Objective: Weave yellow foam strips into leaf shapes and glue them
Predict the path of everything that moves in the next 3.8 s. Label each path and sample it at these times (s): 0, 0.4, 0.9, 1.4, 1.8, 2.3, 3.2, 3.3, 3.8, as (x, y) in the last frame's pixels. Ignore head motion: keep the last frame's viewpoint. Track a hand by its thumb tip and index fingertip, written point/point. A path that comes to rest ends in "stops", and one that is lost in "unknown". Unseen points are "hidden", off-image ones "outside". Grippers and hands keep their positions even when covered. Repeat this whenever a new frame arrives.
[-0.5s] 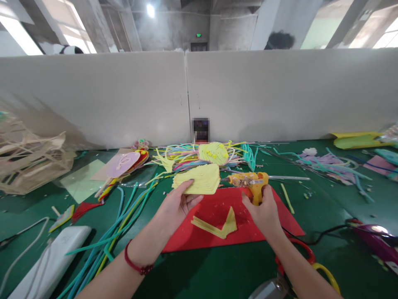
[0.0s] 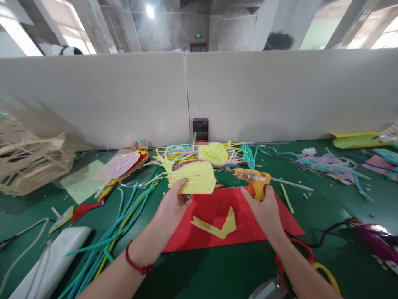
yellow woven leaf piece: (193, 178) (195, 175) (201, 180) stops
orange hot glue gun: (254, 179) (253, 180) (240, 189) (239, 190) (242, 187) (246, 185) (250, 183) (251, 183) (254, 182)
left hand: (188, 181)/(189, 178) (192, 184)/(192, 175) (199, 188)/(198, 184) (198, 188)/(197, 183) (198, 188)/(197, 182) (198, 187)/(195, 177) stops
right hand: (242, 189)/(254, 189) (240, 192)/(252, 189) (234, 203)/(245, 199) (233, 201)/(244, 200) (236, 199)/(246, 198) (238, 198)/(249, 193) (242, 196)/(254, 191) (242, 196)/(254, 191) (245, 195)/(257, 192)

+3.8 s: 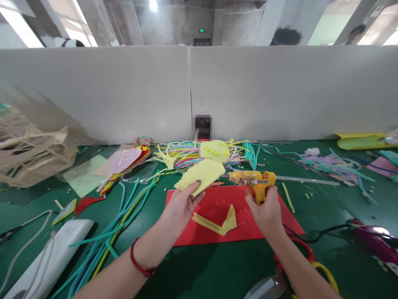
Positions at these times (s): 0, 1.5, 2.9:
yellow woven leaf piece: (201, 176) (201, 175) (198, 187)
left hand: (198, 183)/(197, 174) (197, 183)/(197, 175) (196, 194)/(195, 189)
right hand: (247, 193)/(258, 190) (248, 189)/(259, 186) (255, 189)/(258, 181)

